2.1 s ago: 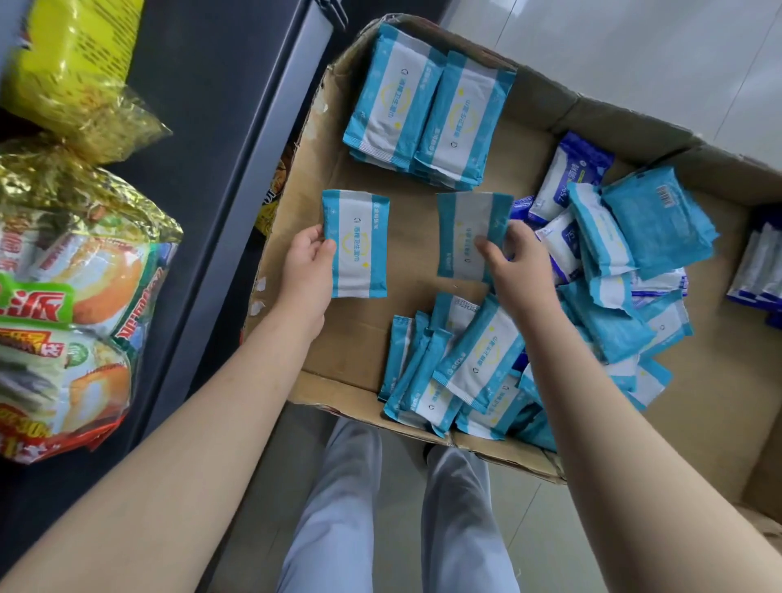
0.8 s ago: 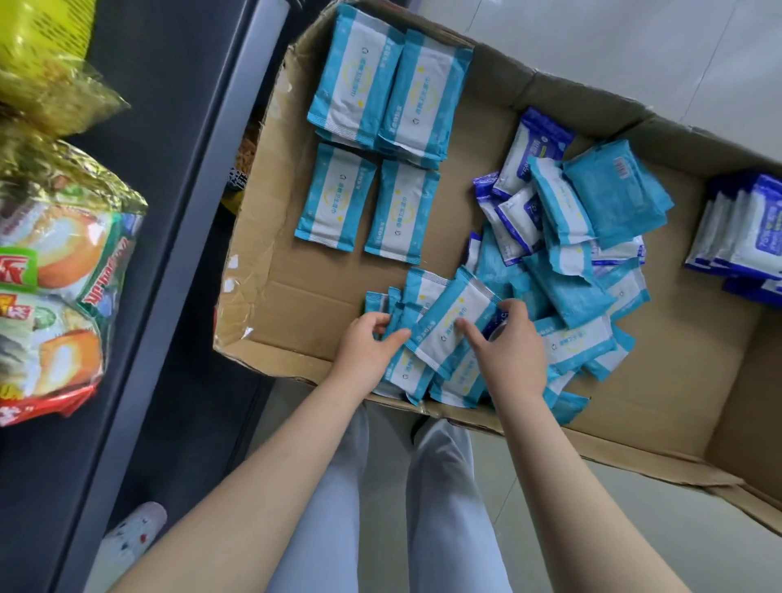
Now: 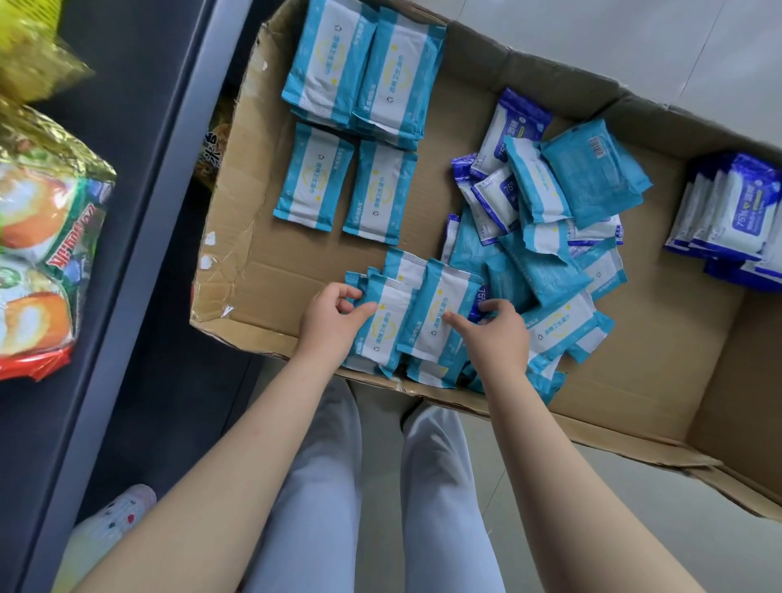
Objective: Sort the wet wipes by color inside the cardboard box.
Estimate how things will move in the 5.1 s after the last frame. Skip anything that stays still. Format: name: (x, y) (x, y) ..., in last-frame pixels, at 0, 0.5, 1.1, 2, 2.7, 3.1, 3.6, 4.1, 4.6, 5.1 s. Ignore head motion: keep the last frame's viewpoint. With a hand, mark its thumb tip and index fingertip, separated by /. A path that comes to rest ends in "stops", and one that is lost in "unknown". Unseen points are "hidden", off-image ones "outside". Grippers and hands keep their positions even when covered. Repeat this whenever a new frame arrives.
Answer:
teal wet wipe pack: (382, 319) (344, 256) (316, 173) (309, 164) (309, 164) (309, 164) hidden hidden hidden hidden
teal wet wipe pack: (440, 311) (432, 264) (370, 183) (365, 187) (365, 187) (365, 187) hidden hidden hidden hidden
teal wet wipe pack: (367, 321) (367, 321) (367, 321) (367, 321) (383, 316) (360, 294) (295, 174) (304, 169) stops
teal wet wipe pack: (437, 364) (437, 364) (437, 364) (437, 364) (444, 346) (435, 319) (366, 189) (362, 185) stops
teal wet wipe pack: (404, 270) (404, 270) (404, 270) (404, 270) (404, 270) (404, 270) (404, 270) (404, 270) (404, 270) (405, 291)
left hand: (371, 300)/(358, 293) (318, 240)/(318, 239) (297, 175)/(286, 140) (309, 203)/(299, 178) (369, 320)/(358, 312) (331, 291)/(339, 284) (264, 179)/(276, 176) (277, 172)/(278, 181) (267, 176)/(258, 177) (396, 309)/(375, 298)
right hand: (444, 307)/(473, 307) (444, 264)/(463, 259) (383, 182)/(403, 181) (403, 217)/(419, 212) (451, 345)/(472, 346) (452, 310)/(464, 309) (383, 185)/(395, 187) (382, 172)/(394, 174) (398, 185)/(412, 189) (473, 332)/(485, 327)

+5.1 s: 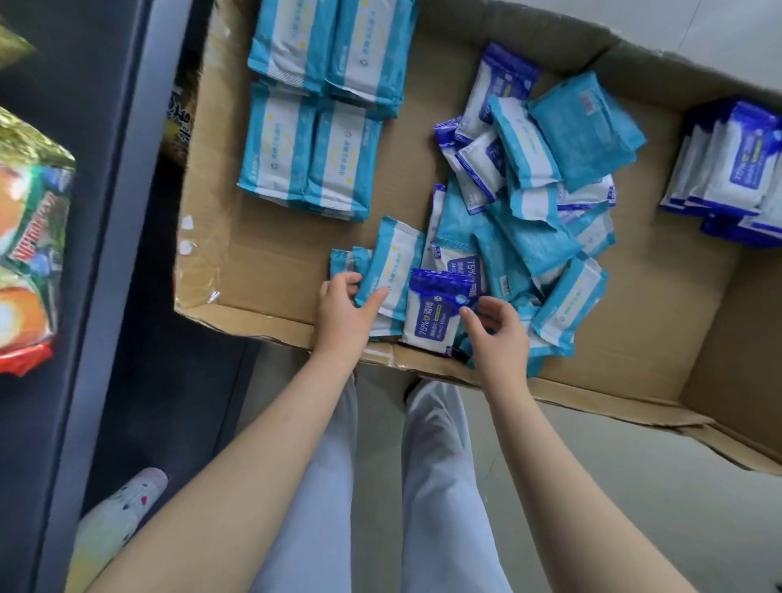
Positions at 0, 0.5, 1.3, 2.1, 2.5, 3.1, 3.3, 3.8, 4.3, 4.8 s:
teal wet wipe pack: (391, 268) (399, 273) (362, 240) (277, 139) (276, 139) (276, 139) (276, 139) hidden hidden hidden
teal wet wipe pack: (569, 302) (570, 297) (522, 298) (346, 157) (346, 157) (346, 157) (346, 157) (346, 157) hidden hidden
teal wet wipe pack: (342, 262) (342, 262) (342, 262) (342, 262) (342, 262) (349, 294) (338, 290) (260, 155) (279, 137) (271, 125)
teal wet wipe pack: (382, 320) (382, 320) (382, 320) (382, 320) (382, 320) (381, 294) (378, 285) (378, 187) (345, 155) (347, 152)
left hand: (383, 286)/(362, 276) (373, 285)/(358, 273) (320, 250)/(323, 243) (242, 166)/(243, 158) (272, 224)/(261, 211) (368, 280)/(348, 274) (351, 267)/(343, 259) (251, 145)/(257, 137) (271, 149)/(263, 116) (294, 166)/(290, 137)
right hand: (463, 306)/(475, 300) (561, 304)/(580, 310) (526, 312)/(546, 297) (339, 158)/(368, 153) (382, 228)/(397, 230) (410, 277)/(414, 270) (387, 277)/(394, 267) (385, 190)/(390, 187) (354, 147)/(378, 145) (418, 168)/(426, 174)

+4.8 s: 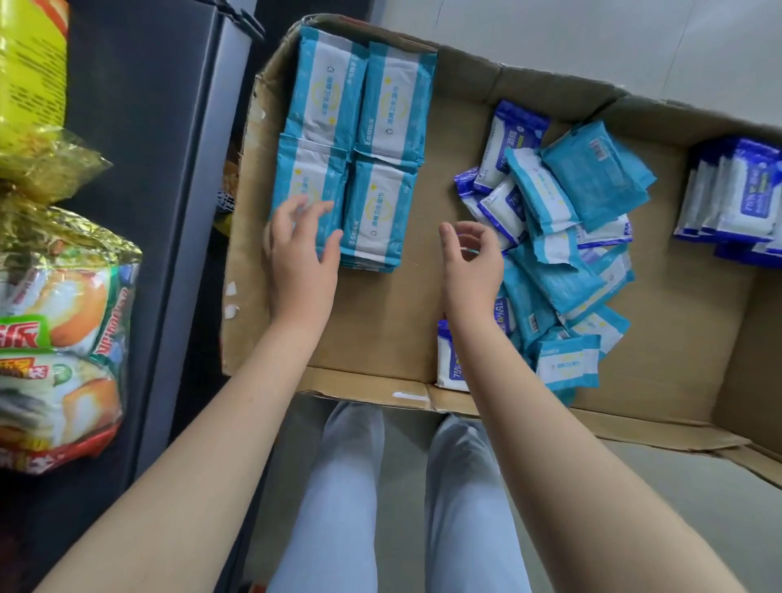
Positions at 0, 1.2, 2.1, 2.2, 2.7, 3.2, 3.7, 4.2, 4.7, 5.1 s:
teal wet wipe pack: (541, 190) (530, 223) (296, 302) (298, 303) (301, 301) (301, 301) (301, 301) (301, 301) (301, 301) hidden
teal wet wipe pack: (553, 243) (553, 243) (372, 318) (372, 315) (348, 309) (348, 309) (348, 309) (348, 309) (348, 309) hidden
teal wet wipe pack: (529, 306) (529, 306) (529, 306) (529, 306) (529, 306) (529, 306) (528, 300) (479, 291) (296, 321) (294, 300)
teal wet wipe pack: (563, 281) (563, 281) (563, 281) (563, 281) (563, 281) (563, 281) (556, 271) (561, 288) (377, 324) (349, 311)
left hand: (333, 233)/(327, 207) (521, 248)/(513, 235) (278, 314)/(277, 302) (273, 310)/(275, 300) (286, 312)/(273, 295) (508, 265)/(487, 250) (517, 286)/(501, 270) (452, 258)/(462, 258) (278, 284)/(290, 289) (277, 279)/(264, 260)
right hand: (447, 225)/(454, 228) (612, 261)/(594, 261) (387, 291)/(389, 289) (386, 287)/(388, 285) (403, 289)/(403, 286) (598, 272)/(601, 267) (576, 283)/(595, 276) (575, 300)/(586, 287) (387, 344)/(390, 318) (357, 328)/(371, 303)

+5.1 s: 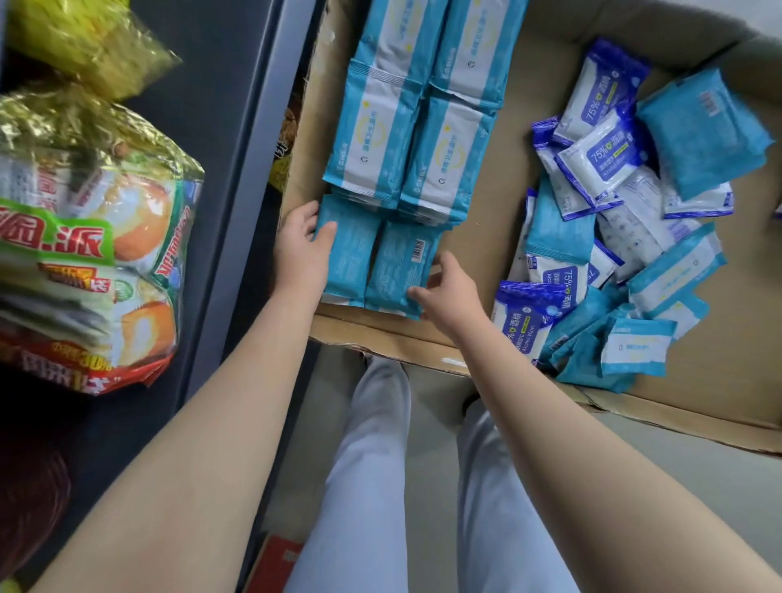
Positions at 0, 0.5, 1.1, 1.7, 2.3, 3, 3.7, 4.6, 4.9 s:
teal wet wipe pack: (676, 269) (676, 269) (673, 270) (651, 256) (363, 256) (342, 251) (356, 253) (356, 253) hidden
teal wet wipe pack: (637, 347) (637, 347) (626, 344) (651, 348) (508, 281) (406, 263) (437, 261) stops
teal wet wipe pack: (561, 225) (561, 225) (561, 225) (561, 225) (561, 225) (561, 225) (561, 225) (490, 255) (358, 259)
teal wet wipe pack: (682, 313) (682, 313) (682, 313) (682, 313) (682, 313) (682, 313) (657, 297) (651, 304) (484, 284)
left hand: (331, 225)/(317, 205) (451, 262)/(440, 238) (660, 278)/(636, 256) (660, 273)/(640, 259) (344, 272)/(346, 251) (324, 261)/(305, 245) (565, 235)/(537, 217) (472, 266)/(477, 257) (344, 276)/(336, 255)
right hand: (409, 287)/(424, 262) (572, 297)/(578, 282) (640, 353)/(655, 354) (658, 361)/(656, 349) (512, 259)/(506, 259) (424, 244)/(439, 243) (656, 294)/(681, 282) (647, 319)/(662, 311) (481, 298)/(499, 283)

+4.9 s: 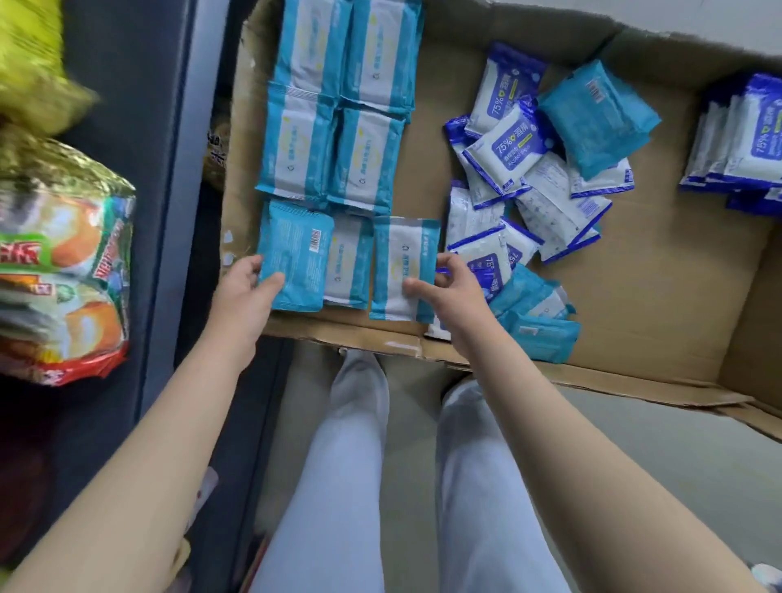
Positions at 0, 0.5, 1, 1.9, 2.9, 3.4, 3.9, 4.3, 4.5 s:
teal wet wipe pack: (295, 257) (288, 248) (280, 248) (280, 248) hidden hidden hidden hidden hidden
teal wet wipe pack: (404, 269) (342, 257) (350, 258) (350, 258) (350, 258) hidden hidden hidden hidden
teal wet wipe pack: (545, 302) (545, 302) (545, 302) (534, 316) (292, 263) (280, 246) stops
teal wet wipe pack: (544, 337) (544, 337) (544, 337) (611, 323) (402, 265) (343, 260) (344, 250) stops
teal wet wipe pack: (518, 291) (518, 291) (518, 291) (518, 291) (518, 291) (518, 291) (518, 291) (515, 308) (515, 311)
left hand: (279, 272)/(275, 255) (266, 262)/(259, 226) (345, 263)/(340, 238) (537, 311)/(522, 290) (270, 264)/(269, 250) (260, 241)/(255, 239) (349, 243)/(338, 227) (534, 183)/(522, 160) (579, 145)/(562, 110)
right hand: (405, 282)/(420, 267) (341, 265)/(362, 250) (414, 279)/(433, 264) (620, 328)/(624, 325) (416, 274)/(418, 266) (355, 261)/(367, 254) (478, 277)/(490, 273) (537, 296)/(552, 284) (538, 301)/(547, 301)

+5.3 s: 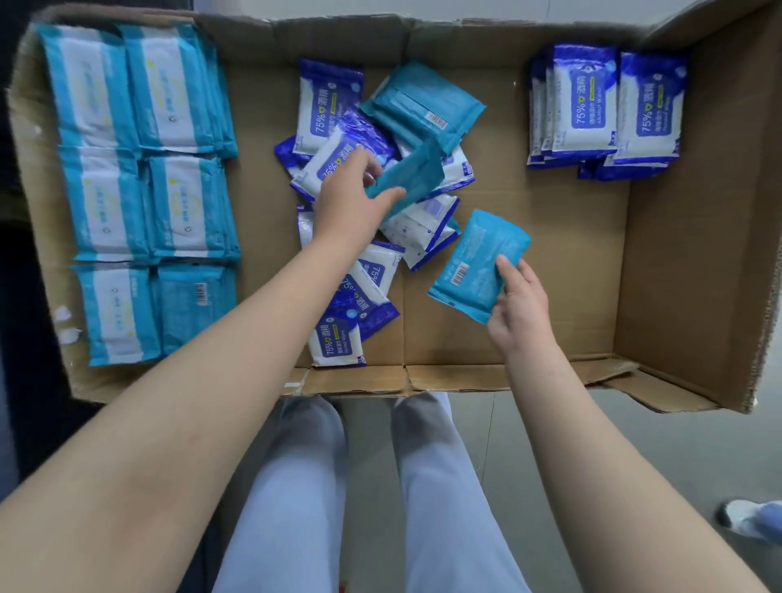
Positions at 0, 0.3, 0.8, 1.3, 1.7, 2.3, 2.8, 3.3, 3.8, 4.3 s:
teal wet wipe pack: (407, 178) (252, 253) (103, 311) (111, 311) (100, 312) stops
teal wet wipe pack: (480, 265) (375, 269) (181, 317) (174, 311) (182, 312) stops
teal wet wipe pack: (397, 122) (397, 122) (397, 122) (397, 122) (397, 122) (397, 122) (407, 118) (148, 222) (87, 209) (43, 215)
teal wet wipe pack: (428, 106) (428, 106) (428, 106) (428, 106) (428, 106) (429, 107) (435, 107) (262, 214) (147, 211) (135, 211)
left hand: (401, 186)/(378, 181) (224, 260)/(223, 246) (74, 317)/(69, 302) (103, 328)/(83, 299) (144, 288)/(132, 265) (396, 136)/(378, 133) (416, 133)/(405, 129) (122, 232)/(113, 213) (77, 222)/(70, 200) (135, 266)/(127, 244)
right hand: (494, 262)/(491, 252) (394, 267)/(397, 257) (199, 302)/(205, 292) (185, 294)/(210, 278) (280, 257)/(296, 252) (451, 112)/(473, 93) (456, 128)/(462, 119) (286, 248)/(299, 218) (181, 231)/(203, 212) (296, 261)/(331, 239)

